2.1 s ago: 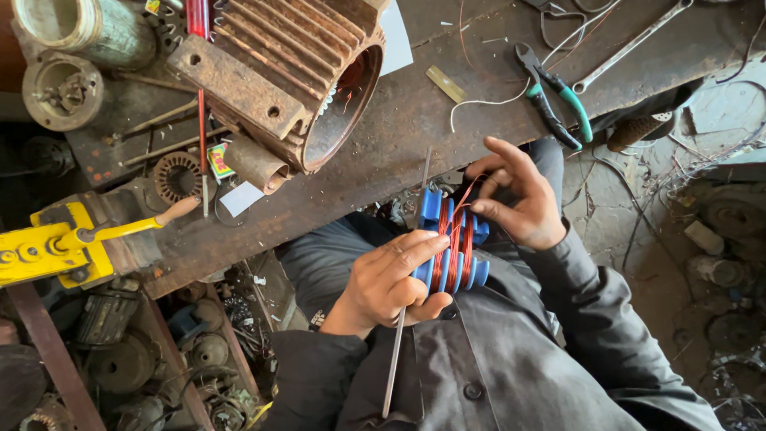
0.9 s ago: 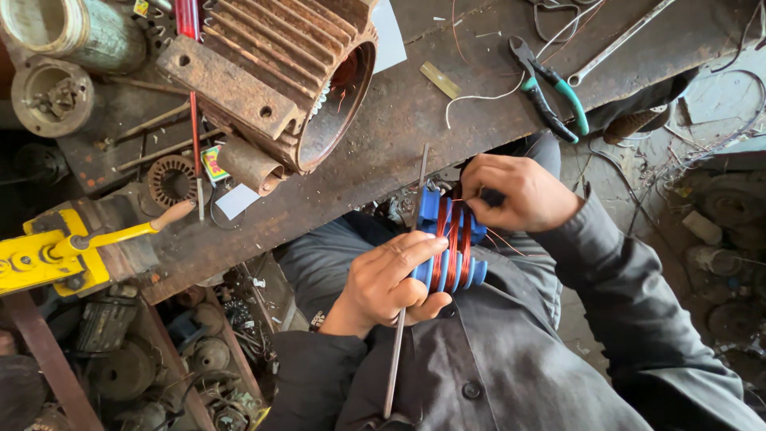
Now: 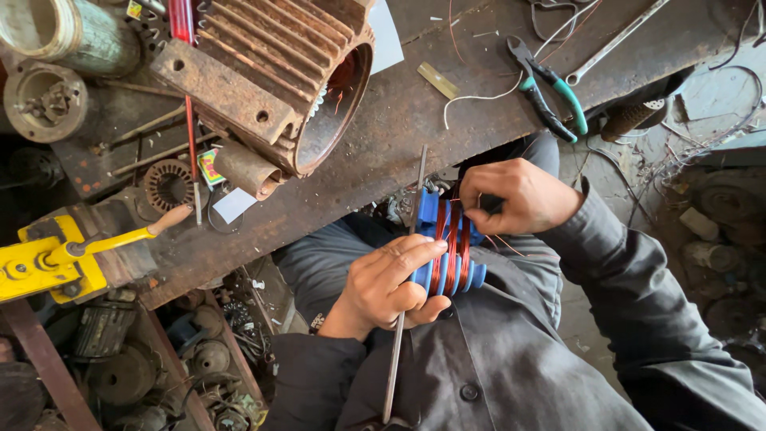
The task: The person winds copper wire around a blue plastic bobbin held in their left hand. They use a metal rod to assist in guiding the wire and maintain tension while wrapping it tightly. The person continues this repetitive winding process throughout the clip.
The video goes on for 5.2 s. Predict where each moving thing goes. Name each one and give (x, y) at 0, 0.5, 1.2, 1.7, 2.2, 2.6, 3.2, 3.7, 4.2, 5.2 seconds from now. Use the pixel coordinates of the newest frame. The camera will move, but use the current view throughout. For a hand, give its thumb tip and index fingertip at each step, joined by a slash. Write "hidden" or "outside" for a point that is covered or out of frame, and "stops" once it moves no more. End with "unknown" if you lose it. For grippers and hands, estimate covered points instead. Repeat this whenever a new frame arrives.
blue plastic bobbin on a flat metal bar: (448, 248) (448, 247) (450, 247) (449, 246) (430, 216) (415, 131) (456, 97) (467, 84) (468, 89) (474, 122)
copper wire strand: (460, 201) (457, 201) (455, 201) (449, 200) (452, 174) (442, 182) (482, 191) (473, 121) (491, 144) (520, 195)
left hand: (452, 292)/(403, 291) (452, 292)/(403, 292) (454, 294)/(404, 293) (451, 292)/(403, 293) (424, 240)/(385, 247) (399, 112)/(365, 126) (443, 28)/(393, 62) (461, 7)/(412, 36) (466, 16)/(409, 50) (486, 52)/(434, 72)
right hand: (476, 216)/(471, 207) (473, 214)/(464, 204) (464, 204)/(461, 196) (461, 201)/(453, 194) (459, 182)/(448, 182) (451, 137)/(437, 136) (463, 160)/(480, 154) (474, 119)/(483, 126) (523, 117)/(529, 118) (539, 135)/(526, 62)

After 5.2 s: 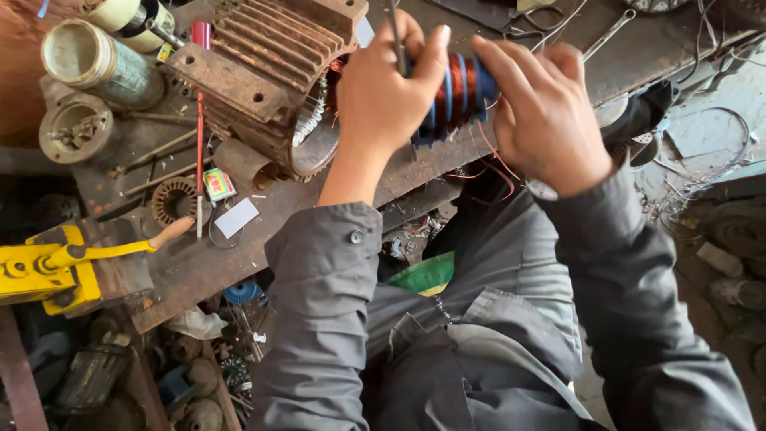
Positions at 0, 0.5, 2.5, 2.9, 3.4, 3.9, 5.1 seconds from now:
blue plastic bobbin on a flat metal bar: (448, 93) (483, 77) (381, 124) (437, 143) (429, 208) (460, 238) (508, 93)
copper wire strand: (493, 150) (495, 172) (480, 169) (471, 222) hidden hidden (470, 169)
left hand: (448, 32)/(412, 56) (489, 11)/(464, 19) (384, 116)/(366, 98) (438, 140)/(407, 129) (429, 229)/(391, 201) (478, 259)/(435, 249) (484, 22)/(470, 14)
right hand: (503, 100)/(475, 28) (517, 216)/(520, 206) (496, 251)/(504, 237) (498, 230)/(513, 189) (463, 192)/(442, 187) (450, 193)/(444, 196) (466, 181)/(463, 178)

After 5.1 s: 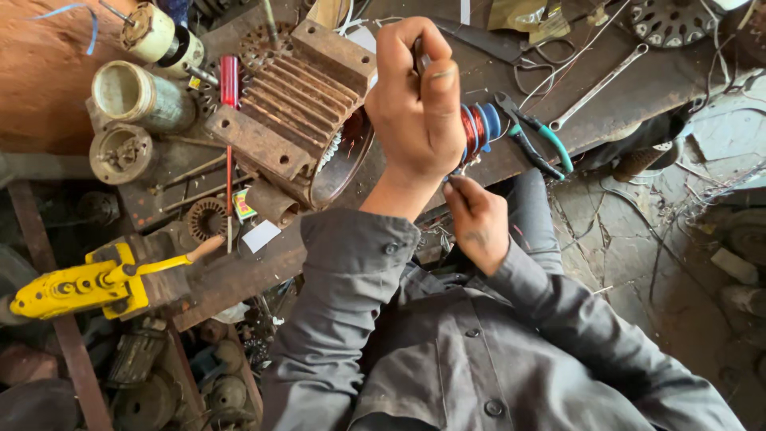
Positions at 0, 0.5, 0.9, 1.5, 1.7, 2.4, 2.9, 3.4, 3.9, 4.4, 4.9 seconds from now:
blue plastic bobbin on a flat metal bar: (474, 129) (472, 152) (453, 148) (436, 159) (429, 151) (441, 160) (441, 163) (446, 148) (447, 122) (434, 147) (425, 166)
copper wire strand: (455, 175) (459, 152) (462, 129) (459, 175) (452, 169) hidden hidden (460, 169) hidden hidden hidden
left hand: (447, 61)/(439, 43) (455, 92)/(469, 67) (406, 90)/(440, 78) (357, 83)/(397, 61) (350, 54)/(383, 46) (430, 77)/(432, 65) (419, 80)/(429, 64) (410, 57)/(420, 46) (430, 61)/(431, 38) (438, 48)/(442, 28) (451, 10)/outside
right hand: (450, 188)/(448, 183) (476, 131)/(477, 123) (456, 113)/(450, 118) (449, 133)/(444, 138) (443, 164)/(444, 168) (460, 83)/(453, 83) (457, 125)/(443, 114) (449, 179)/(462, 195) (448, 176)/(459, 162) (461, 171)/(457, 156) (485, 158)/(465, 151)

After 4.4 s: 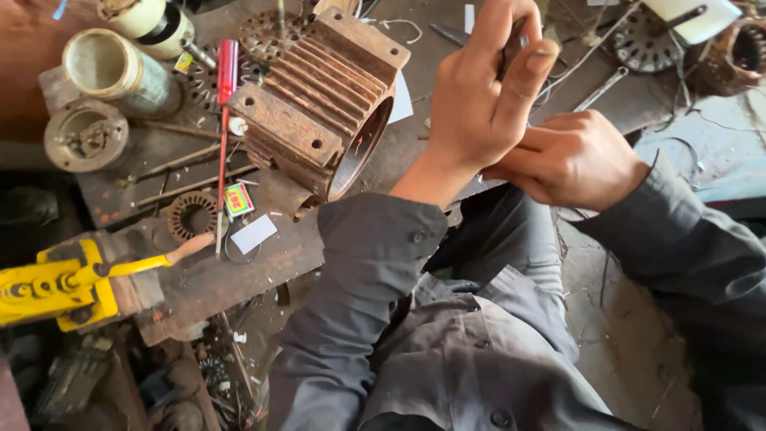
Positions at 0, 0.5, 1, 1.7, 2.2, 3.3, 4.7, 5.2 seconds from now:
blue plastic bobbin on a flat metal bar: (496, 152) (473, 171) (485, 169) (505, 148) (508, 127) (505, 152) (523, 161) (540, 151)
copper wire strand: hidden hidden hidden (479, 162) (465, 173) (467, 183) (486, 160) (471, 179)
left hand: (544, 51)/(529, 34) (539, 18)/(527, 7) (508, 43)/(508, 47) (475, 78)/(486, 77) outside/(500, 1) (466, 78)/(480, 66) (511, 103)/(505, 91) (530, 85)/(514, 71)
right hand: (497, 180)/(495, 164) (527, 168)/(505, 160) (502, 120)/(497, 105) (467, 146)/(461, 142) (453, 183)/(448, 193) (458, 161)/(457, 160) (472, 134)/(464, 133) (460, 171)/(458, 172)

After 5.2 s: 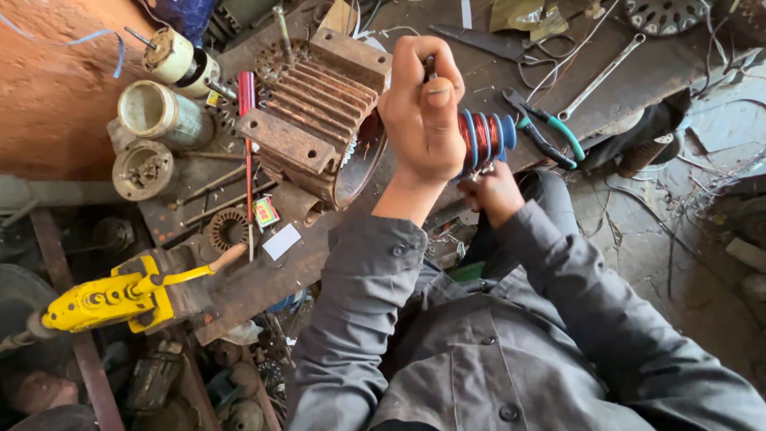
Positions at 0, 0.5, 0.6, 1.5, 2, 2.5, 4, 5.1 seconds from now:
blue plastic bobbin on a flat metal bar: (481, 140) (495, 138) (494, 151) (475, 132) (482, 134) (463, 139) (477, 149) (476, 154)
copper wire strand: (474, 175) (485, 214) (480, 209) (461, 190) (491, 129) (474, 120) (490, 155) (477, 131)
left hand: (446, 81)/(452, 68) (465, 90)/(468, 71) (475, 96)/(477, 78) (411, 67)/(439, 58) (457, 83)/(464, 70) (404, 93)/(436, 78) (438, 96)/(458, 85) (436, 105)/(455, 86)
right hand: (462, 167)/(461, 169) (503, 234)/(504, 229) (504, 142)/(501, 133) (460, 209)/(470, 212) (501, 152)/(502, 148) (468, 151)/(466, 152) (472, 162)/(467, 150) (470, 131)/(463, 119)

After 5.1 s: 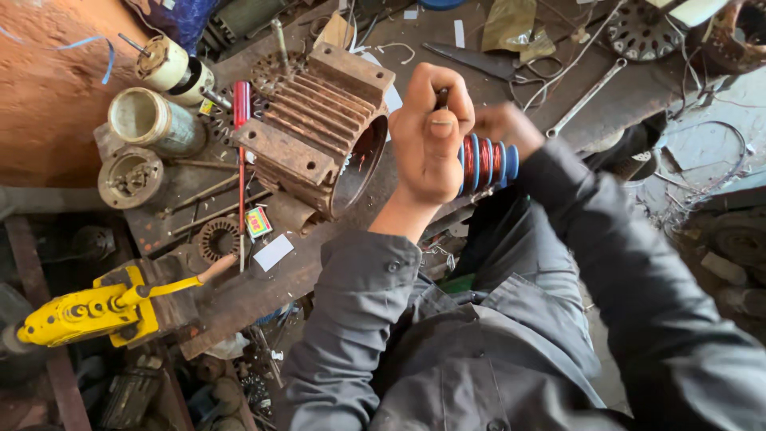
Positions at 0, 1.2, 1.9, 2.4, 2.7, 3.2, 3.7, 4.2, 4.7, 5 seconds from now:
blue plastic bobbin on a flat metal bar: (482, 164) (499, 161) (514, 170) (517, 161) (522, 157) (509, 171) (531, 157) (523, 162) (511, 152) (525, 152)
copper wire strand: (474, 141) (487, 195) (503, 140) (483, 195) (497, 224) (492, 141) (482, 209) (509, 138) (483, 192) (496, 232)
left hand: (446, 115)/(461, 97) (468, 113)/(479, 96) (496, 125)/(493, 107) (495, 107)/(497, 90) (495, 105)/(497, 90) (479, 123)/(491, 103) (504, 105)/(505, 89) (502, 120)/(504, 105) (474, 95)/(484, 90) (493, 97)/(496, 89)
right hand: (467, 142)/(461, 129) (472, 195)/(468, 186) (513, 85)/(512, 83) (467, 193)/(468, 187) (513, 254)/(506, 247) (491, 134)/(488, 136) (483, 224)/(484, 221) (514, 123)/(510, 113) (476, 187)/(475, 185) (505, 267)/(499, 258)

